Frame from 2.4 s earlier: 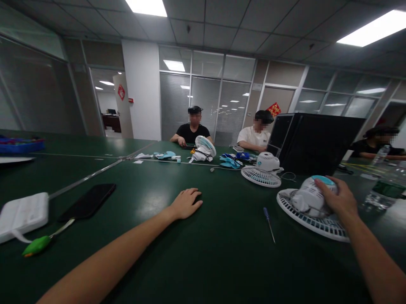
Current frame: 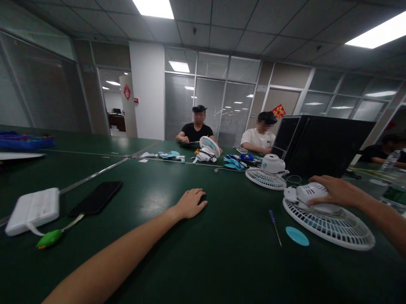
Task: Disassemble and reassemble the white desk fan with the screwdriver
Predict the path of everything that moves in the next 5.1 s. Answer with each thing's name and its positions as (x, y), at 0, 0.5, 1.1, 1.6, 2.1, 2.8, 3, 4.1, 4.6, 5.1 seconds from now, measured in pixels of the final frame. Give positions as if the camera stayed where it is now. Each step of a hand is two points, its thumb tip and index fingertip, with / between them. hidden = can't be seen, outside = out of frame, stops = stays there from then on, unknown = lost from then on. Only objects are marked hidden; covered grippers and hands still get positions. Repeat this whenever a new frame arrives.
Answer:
white desk fan: (324, 213) (313, 185) (300, 184) (231, 199) (224, 206) (226, 207) (226, 207) (221, 206) stops
left hand: (207, 201)/(206, 195) (207, 202)/(206, 195) (207, 202)/(207, 195) (200, 181)/(205, 182) (220, 192)/(220, 180) (225, 196)/(221, 181) (225, 196)/(219, 179) (229, 199)/(219, 176) (229, 199)/(218, 176) (227, 200)/(214, 175)
right hand: (308, 198)/(309, 184) (326, 175)/(331, 179) (321, 182)/(307, 180) (232, 193)/(232, 170) (261, 180)/(261, 170) (315, 213)/(313, 217) (313, 210)/(312, 213) (226, 180)/(226, 183) (232, 184)/(225, 185) (261, 210)/(272, 216)

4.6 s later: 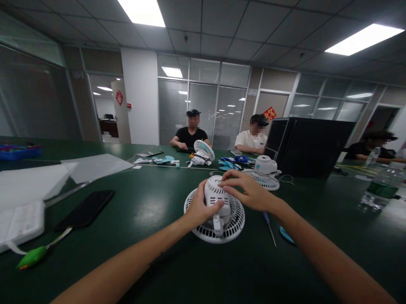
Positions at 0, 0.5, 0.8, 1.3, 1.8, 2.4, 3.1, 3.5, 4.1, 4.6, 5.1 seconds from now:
blue-handled screwdriver: (269, 227) (269, 227) (260, 213) (230, 156) (226, 164) (225, 166) (232, 161) (232, 161) (226, 159) (243, 153) (245, 161)
left hand: (223, 202)/(213, 180) (221, 203)/(208, 178) (218, 205)/(220, 186) (221, 204)/(220, 187) (219, 204)/(217, 186) (220, 204)/(218, 187) (220, 204)/(218, 187) (220, 204)/(218, 187) (220, 204)/(218, 186) (220, 182)/(221, 183) (221, 180)/(227, 186)
right hand: (225, 187)/(219, 188) (256, 211)/(267, 217) (251, 193)/(254, 193) (236, 142)/(235, 135) (229, 152)/(229, 148) (229, 159)/(227, 156) (227, 151)/(228, 151) (226, 152)/(227, 151) (219, 156)/(218, 151) (214, 157)/(216, 152) (219, 151)/(219, 154)

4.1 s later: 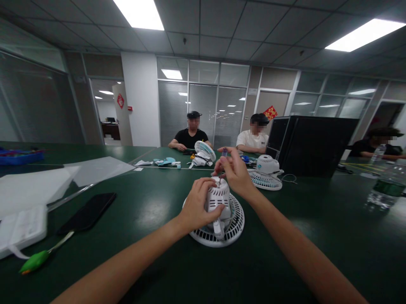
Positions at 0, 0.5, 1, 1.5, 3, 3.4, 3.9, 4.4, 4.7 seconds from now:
left hand: (221, 205)/(219, 188) (221, 183)/(221, 184) (221, 181)/(228, 187) stops

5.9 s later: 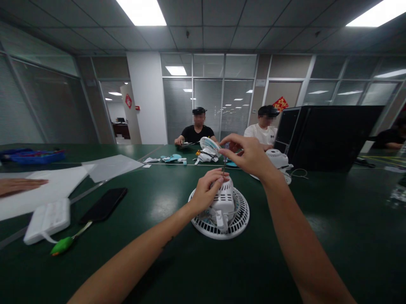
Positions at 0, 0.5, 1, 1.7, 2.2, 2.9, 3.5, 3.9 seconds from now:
round light blue cap: (307, 234) (307, 234) (307, 234) (307, 234) (307, 234) (303, 231) (268, 194) (222, 172)
blue-handled screwdriver: (225, 161) (225, 162) (225, 163) (234, 153) (269, 223) stops
left hand: (223, 178)/(231, 181) (223, 179)/(230, 181) (220, 182)/(222, 183) (222, 185)/(223, 185) (222, 185)/(225, 185) (222, 186)/(220, 183) (225, 188)/(215, 172) (226, 189)/(217, 174)
right hand: (219, 151)/(218, 146) (222, 150)/(219, 145) (224, 149)/(220, 147) (235, 132)/(246, 143) (247, 202)/(261, 211) (293, 226)/(292, 218) (268, 200)/(259, 188) (229, 179)/(222, 168)

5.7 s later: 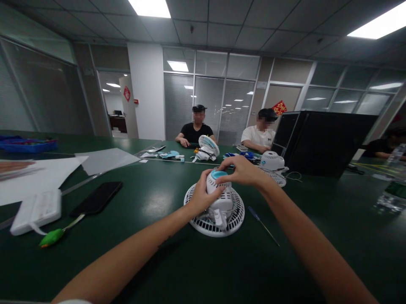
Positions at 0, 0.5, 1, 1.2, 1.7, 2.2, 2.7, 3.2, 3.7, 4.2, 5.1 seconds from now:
left hand: (223, 187)/(216, 172) (223, 187)/(216, 172) (223, 187)/(216, 172) (224, 187)/(216, 172) (224, 180)/(219, 172) (225, 176)/(220, 171) (223, 175)/(219, 172) (223, 175)/(221, 170) (219, 175)/(229, 171) (220, 174)/(225, 169) (221, 174)/(228, 174)
right hand: (214, 181)/(217, 175) (214, 176)/(217, 174) (210, 174)/(222, 175) (215, 172)/(221, 176) (225, 171)/(228, 179) (249, 219)/(261, 222) (229, 189)/(230, 174) (211, 191)/(218, 173) stops

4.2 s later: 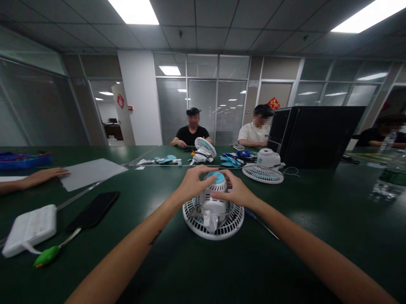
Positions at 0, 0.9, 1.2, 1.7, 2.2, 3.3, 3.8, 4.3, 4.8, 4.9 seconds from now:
left hand: (216, 176)/(220, 171) (217, 176)/(224, 175) (219, 179)/(224, 173) (216, 177)/(224, 172) (213, 175)/(224, 172) (216, 178)/(226, 173) (219, 178)/(226, 173) (220, 178)/(225, 174) (225, 179)/(221, 175) (226, 178)/(220, 175)

